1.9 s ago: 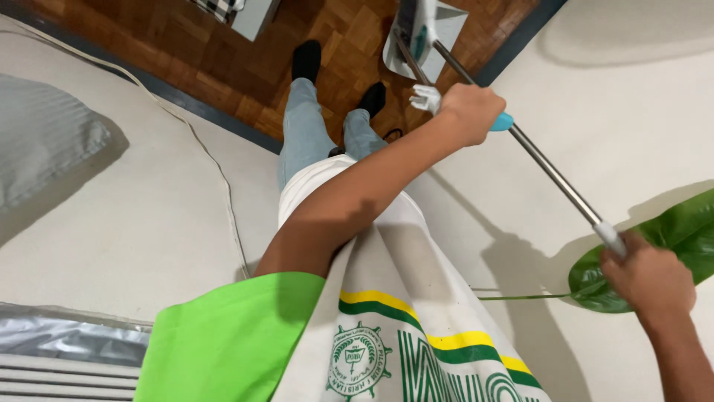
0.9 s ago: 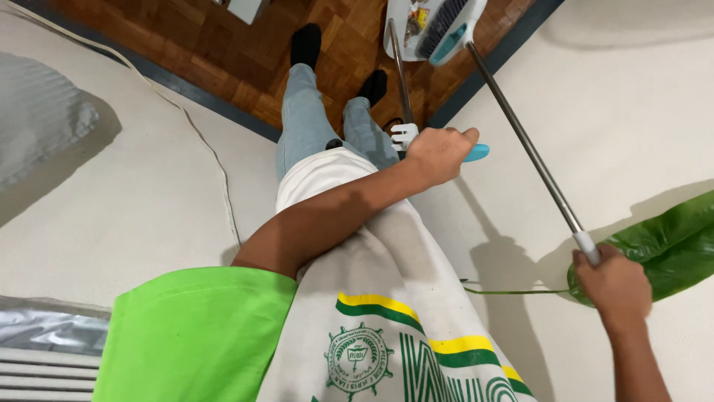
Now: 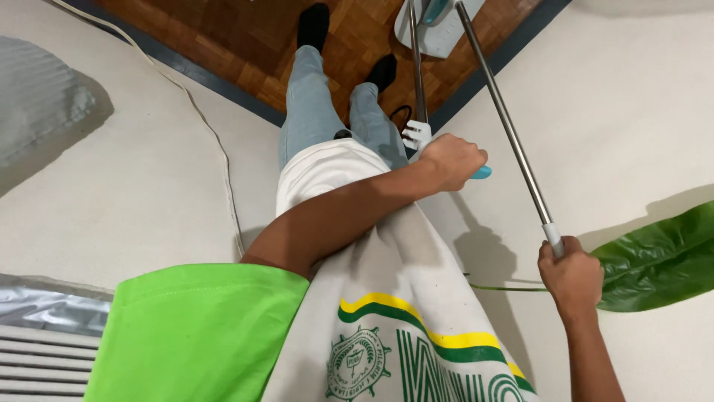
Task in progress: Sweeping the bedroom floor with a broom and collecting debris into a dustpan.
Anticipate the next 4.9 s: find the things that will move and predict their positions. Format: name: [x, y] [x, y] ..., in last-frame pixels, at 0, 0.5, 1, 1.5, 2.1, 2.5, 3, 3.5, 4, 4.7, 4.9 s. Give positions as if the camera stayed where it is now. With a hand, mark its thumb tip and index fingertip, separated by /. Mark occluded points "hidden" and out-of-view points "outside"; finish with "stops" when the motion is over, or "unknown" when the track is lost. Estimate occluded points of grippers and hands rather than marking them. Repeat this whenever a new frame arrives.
broom with steel pole and white-teal head: [494, 92] [496, 98] [519, 78] [522, 139] [518, 167] [507, 157] [459, 148] [453, 106] [488, 116] [443, 101] [451, 99]
gray long-handled dustpan: [431, 29] [444, 26] [471, 16] [488, 28] [483, 21] [480, 16] outside [487, 8] [474, 9] [482, 12] [485, 12]
left hand: [456, 170]/[464, 164] [451, 161]/[454, 161] [455, 152]/[459, 149] [453, 158]/[463, 151] [464, 153]/[469, 148] [468, 154]/[476, 146] [464, 151]/[476, 140] [462, 152]/[474, 142] stops
right hand: [550, 246]/[561, 249] [543, 245]/[553, 246] [536, 243]/[546, 247] [512, 291]/[516, 293] [510, 327]/[513, 331] [497, 302]/[500, 304] [445, 252]/[443, 259] [447, 232]/[443, 242] [458, 258]/[456, 271] [440, 249]/[442, 258] [447, 245]/[445, 253]

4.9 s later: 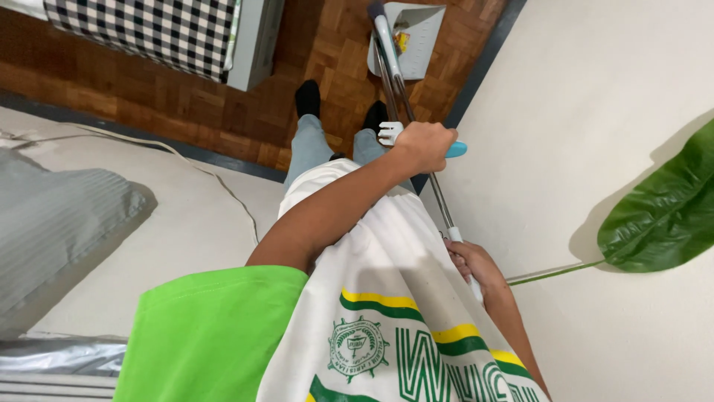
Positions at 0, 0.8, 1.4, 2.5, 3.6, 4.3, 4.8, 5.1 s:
broom with steel pole and white-teal head: [408, 114] [435, 150] [458, 128] [454, 130] [417, 119] [478, 106] [456, 142] [450, 147]
gray long-handled dustpan: [408, 41] [405, 39] [414, 34] [432, 40] [426, 48] [423, 43] [408, 41] [405, 25]
left hand: [433, 158]/[444, 145] [434, 157]/[442, 145] [431, 147]/[438, 133] [430, 169]/[437, 156] [420, 168]/[430, 157] [423, 156]/[427, 144] [415, 140]/[419, 128] [418, 138]/[420, 125]
right hand: [448, 242]/[449, 251] [454, 240]/[458, 253] [470, 245]/[470, 261] [461, 241]/[464, 248] [446, 221]/[448, 230] [474, 230]/[475, 232] [456, 243]/[457, 244] [454, 249]/[454, 256]

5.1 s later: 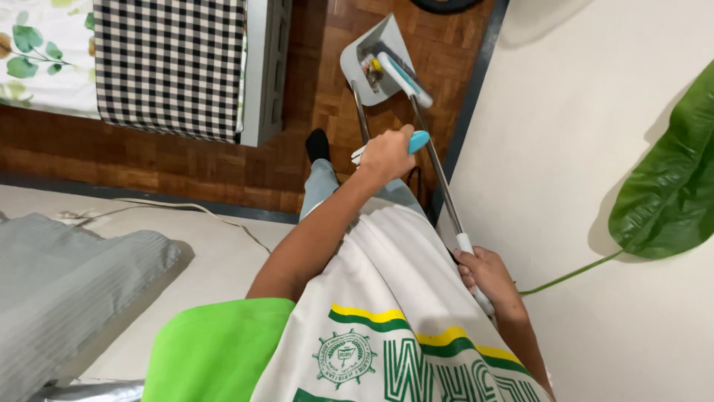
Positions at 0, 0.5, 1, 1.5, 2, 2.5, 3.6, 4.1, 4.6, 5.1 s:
broom with steel pole and white-teal head: [435, 159] [449, 153] [452, 161] [431, 176] [431, 176] [437, 174] [420, 160] [402, 123] [429, 24] outside
gray long-handled dustpan: [375, 63] [369, 62] [361, 60] [359, 58] [362, 57] [371, 59] [353, 30] outside outside outside
left hand: [406, 156]/[406, 145] [397, 150]/[398, 139] [379, 138]/[373, 125] [352, 152]/[344, 143] [330, 153]/[320, 148] [338, 145]/[329, 142] [346, 110]/[336, 110] [322, 97]/[317, 88] outside outside
right hand: [457, 255]/[459, 262] [464, 241]/[462, 253] [475, 232]/[470, 242] [435, 218]/[436, 226] [435, 223]/[439, 227] [441, 216]/[446, 218] [424, 190]/[426, 195] [405, 159]/[409, 173] [435, 61]/[442, 81] outside

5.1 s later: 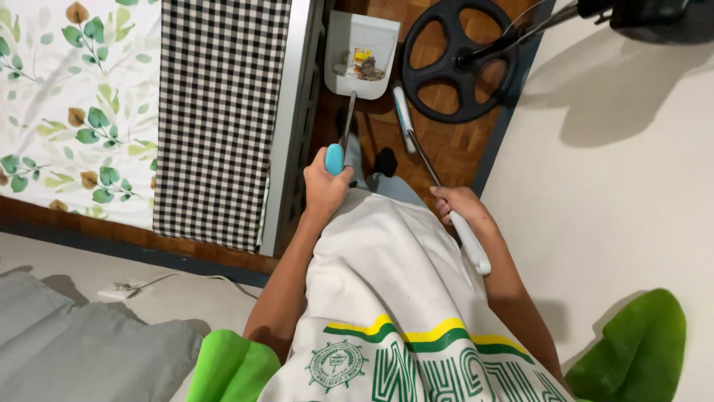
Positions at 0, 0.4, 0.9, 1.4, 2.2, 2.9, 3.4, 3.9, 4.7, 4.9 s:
broom with steel pole and white-teal head: [427, 165] [422, 91] outside outside outside outside outside outside outside outside
gray long-handled dustpan: [360, 57] outside outside outside outside outside outside outside hidden hidden
left hand: [346, 168]/[339, 165] [344, 86]/[336, 82] outside outside outside outside outside outside unknown
right hand: [433, 189]/[439, 202] [428, 117]/[432, 130] [424, 23]/[428, 38] outside outside outside outside outside outside outside

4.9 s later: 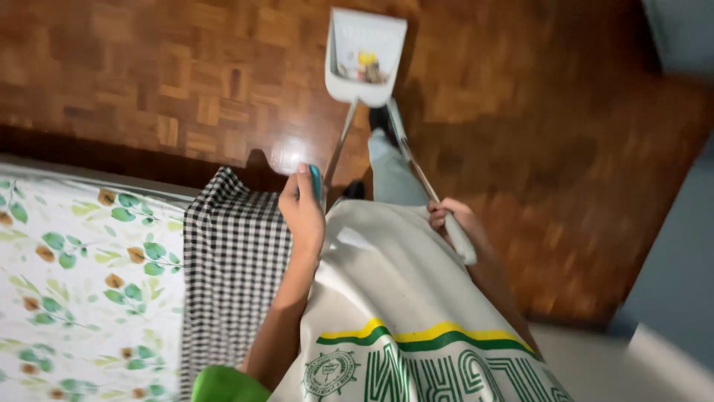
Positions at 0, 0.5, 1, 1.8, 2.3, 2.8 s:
broom with steel pole and white-teal head: [422, 178] [390, 43] outside outside outside outside
gray long-handled dustpan: [365, 58] [234, 17] outside [32, 11] outside outside
left hand: [300, 164]/[320, 192] [262, 122]/[289, 132] [156, 48]/[191, 61] [85, 45]/[123, 51] outside outside
right hand: [437, 205]/[436, 203] [421, 65]/[419, 59] outside outside outside outside

